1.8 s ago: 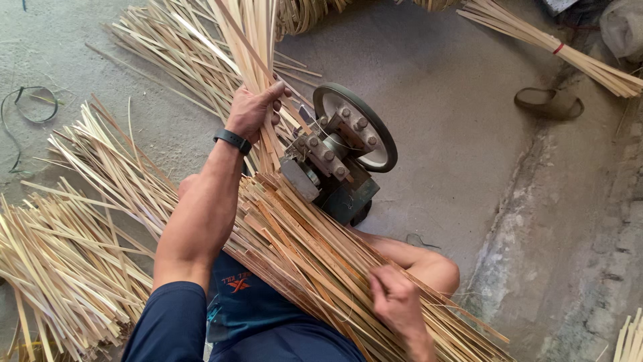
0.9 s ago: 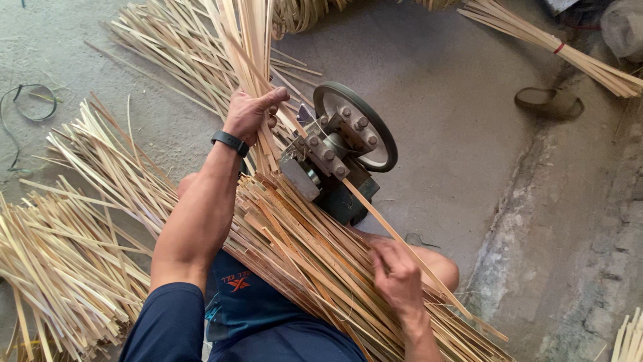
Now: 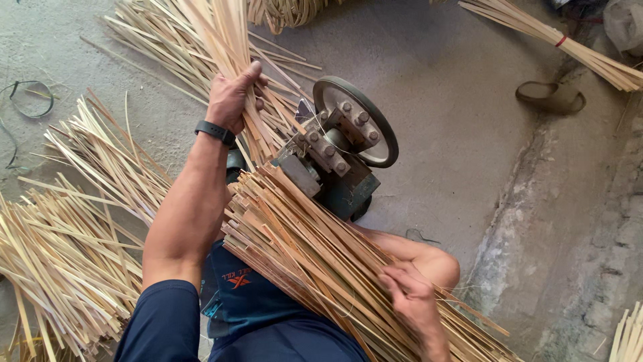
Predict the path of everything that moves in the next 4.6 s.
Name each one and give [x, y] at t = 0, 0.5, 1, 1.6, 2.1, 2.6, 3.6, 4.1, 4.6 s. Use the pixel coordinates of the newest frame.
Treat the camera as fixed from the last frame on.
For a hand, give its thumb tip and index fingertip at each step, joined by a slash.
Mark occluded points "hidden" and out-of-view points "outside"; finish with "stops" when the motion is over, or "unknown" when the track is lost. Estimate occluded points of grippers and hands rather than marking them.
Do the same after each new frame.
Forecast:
bunch of pale split bamboo strips: [230, 60] [228, 61] [252, 69] [252, 63] [105, 104] [120, 187] [116, 158] stops
thin bamboo strip: hidden [441, 261] [376, 214] [245, 53] hidden hidden hidden hidden hidden
dark thin bamboo strip: hidden hidden hidden hidden hidden hidden [427, 259] [352, 182] [252, 55]
left hand: [256, 64]/[255, 69] [256, 74]/[254, 79] [282, 99]/[275, 94] [279, 85]/[280, 89] [146, 106]/[151, 115] [179, 211]/[172, 213] [207, 118]/[196, 107] [283, 94]/[282, 91] [273, 77]/[278, 70]
right hand: [383, 278]/[381, 268] [467, 283]/[463, 281] [395, 250]/[403, 236] [398, 260]/[407, 248] [379, 269]/[384, 258] [382, 265]/[385, 255] [446, 271]/[448, 266] [376, 255]/[384, 241] [379, 277]/[379, 269]

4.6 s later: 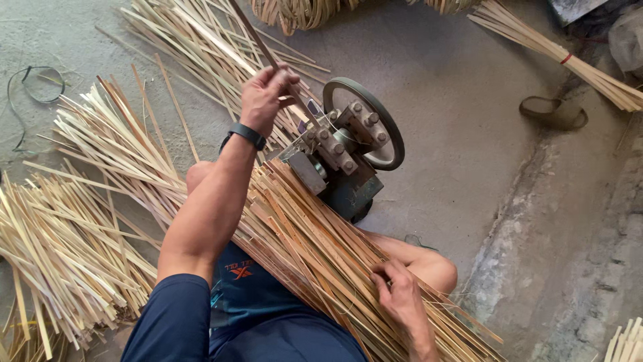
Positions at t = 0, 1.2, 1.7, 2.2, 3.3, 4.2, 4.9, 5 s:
bunch of long split bamboo strips: hidden [254, 73] [281, 74] [278, 68] [276, 67] [235, 60] [276, 67] [277, 62]
thin bamboo strip: hidden [431, 262] [374, 203] [270, 57] hidden hidden hidden hidden
thin bamboo strip: hidden hidden hidden hidden hidden [435, 270] [310, 123] [293, 96]
left hand: [282, 71]/[288, 64] [269, 79]/[270, 85] [297, 88]/[294, 94] [286, 72]/[291, 80] [291, 78]/[289, 85] [236, 57]/[254, 61] [287, 76]/[290, 87] [288, 73]/[291, 85]
right hand: [376, 275]/[377, 267] [426, 264]/[430, 254] [383, 256]/[386, 245] [387, 284]/[387, 280] [401, 263]/[421, 255] [444, 279]/[443, 277] [366, 266]/[368, 260] [372, 266]/[373, 262]

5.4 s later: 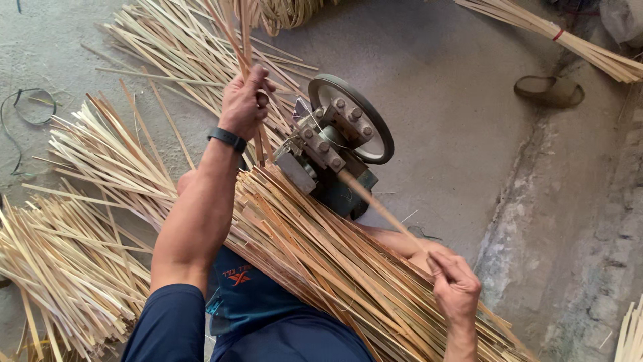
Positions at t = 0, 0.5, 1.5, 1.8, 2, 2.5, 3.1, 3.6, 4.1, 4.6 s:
bunch of long split bamboo strips: [246, 65] [229, 63] [221, 63] [229, 65] [239, 69] [260, 67] [237, 59] [228, 65] [251, 66] [255, 65]
thin bamboo strip: [427, 253] [385, 218] hidden hidden hidden hidden hidden hidden hidden hidden
thin bamboo strip: hidden hidden [437, 255] [422, 251] [400, 237] [300, 123] hidden hidden hidden hidden
thin bamboo strip: hidden hidden hidden hidden hidden hidden hidden [451, 283] [393, 220] [271, 90]
left hand: [255, 67]/[264, 76] [247, 72]/[250, 83] [226, 63]/[243, 70] [239, 74]/[251, 83] [262, 86]/[264, 88] [278, 78]/[280, 85] [251, 59]/[256, 69] [244, 66]/[247, 81] [283, 88]/[273, 87] [277, 78]/[277, 82]
right hand: [430, 261]/[431, 250] [380, 246]/[384, 235] [435, 276]/[433, 264] [431, 265]/[432, 260] [408, 249]/[410, 241] [359, 262]/[362, 258] [397, 278]/[402, 260] [444, 272]/[441, 269] [405, 243]/[410, 236] [390, 276]/[388, 269]

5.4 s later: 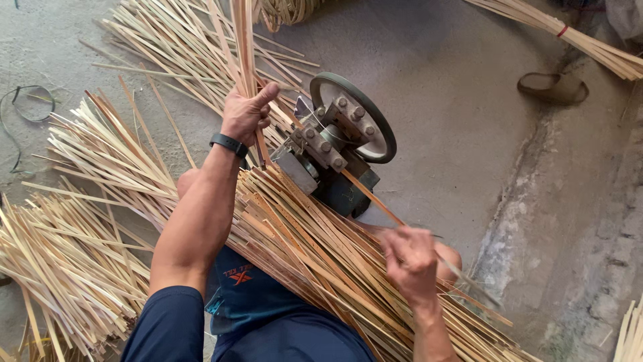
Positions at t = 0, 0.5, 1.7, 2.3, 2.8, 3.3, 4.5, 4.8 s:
bunch of long split bamboo strips: [246, 65] [256, 64] [236, 67] [249, 66] [247, 59] [233, 64] [225, 64] [247, 65]
thin bamboo strip: [382, 207] [252, 54] hidden hidden hidden hidden hidden hidden
thin bamboo strip: hidden hidden [430, 256] [297, 127] hidden hidden hidden hidden
thin bamboo strip: hidden hidden hidden hidden [440, 262] [393, 223] hidden hidden
thin bamboo strip: hidden hidden hidden hidden hidden hidden [417, 247] [302, 126]
left hand: [272, 84]/[265, 84] [275, 73]/[274, 78] [267, 90]/[259, 86] [270, 79]/[268, 81] [262, 70]/[264, 76] [263, 82]/[254, 75] [253, 75]/[243, 74] [271, 80]/[267, 80]
right hand: [381, 240]/[382, 234] [362, 274]/[366, 270] [432, 255]/[433, 248] [366, 300]/[370, 288] [443, 272]/[444, 263] [393, 251]/[401, 235] [405, 249]/[410, 239] [367, 267]/[372, 260]

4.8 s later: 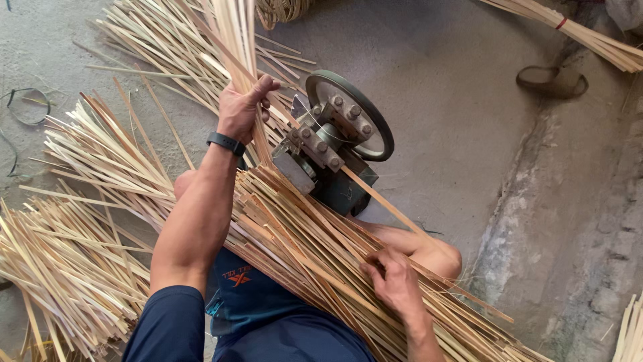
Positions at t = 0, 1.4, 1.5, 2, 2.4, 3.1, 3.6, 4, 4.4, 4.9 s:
bunch of long split bamboo strips: [243, 65] [222, 65] [229, 67] [246, 70] [249, 71] [252, 72] [247, 69] [233, 61] [168, 63] [237, 71]
thin bamboo strip: hidden [451, 267] [465, 274] [478, 281] [440, 253] [254, 66] hidden hidden hidden hidden
thin bamboo strip: hidden hidden hidden hidden hidden hidden [475, 286] [460, 274] [408, 235] [289, 115]
left hand: [268, 79]/[263, 80] [244, 77]/[245, 80] [254, 84]/[250, 80] [278, 94]/[264, 79] [280, 94]/[268, 78] [269, 80]/[270, 74] [270, 69]/[268, 63] [248, 62]/[244, 58] [175, 44]/[180, 50] [268, 83]/[258, 79]
right hand: [367, 266]/[372, 259] [451, 263]/[448, 264] [451, 260]/[455, 257] [450, 260]/[457, 254] [420, 240]/[422, 232] [385, 264]/[389, 258] [469, 280]/[467, 279] [458, 269]/[461, 265] [416, 246]/[417, 238] [382, 272]/[390, 261]

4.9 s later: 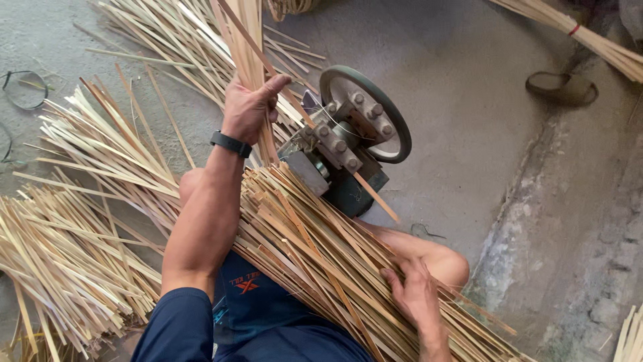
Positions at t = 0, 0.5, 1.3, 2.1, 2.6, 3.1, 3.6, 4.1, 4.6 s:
bunch of long split bamboo strips: [249, 62] [255, 61] [246, 65] [260, 66] [226, 70] [244, 79] [180, 71] [279, 130] [248, 112]
thin bamboo strip: hidden hidden [450, 268] [259, 56] hidden hidden hidden hidden hidden
pale thin bamboo strip: hidden hidden hidden hidden [237, 36] [263, 46] [227, 69] [391, 222] [450, 239]
left hand: [281, 77]/[271, 72] [277, 70]/[278, 75] [283, 89]/[266, 70] [288, 82]/[283, 70] [262, 86]/[256, 90] [280, 107]/[273, 109] [213, 93]/[220, 89] [227, 280]/[232, 264] [192, 284]/[197, 264]
right hand: [386, 271]/[394, 261] [411, 278]/[414, 275] [459, 269]/[457, 265] [409, 268]/[410, 261] [399, 273]/[401, 269] [399, 274]/[402, 271] [395, 270]/[399, 265] [632, 211]/[592, 172] [594, 219]/[575, 210]

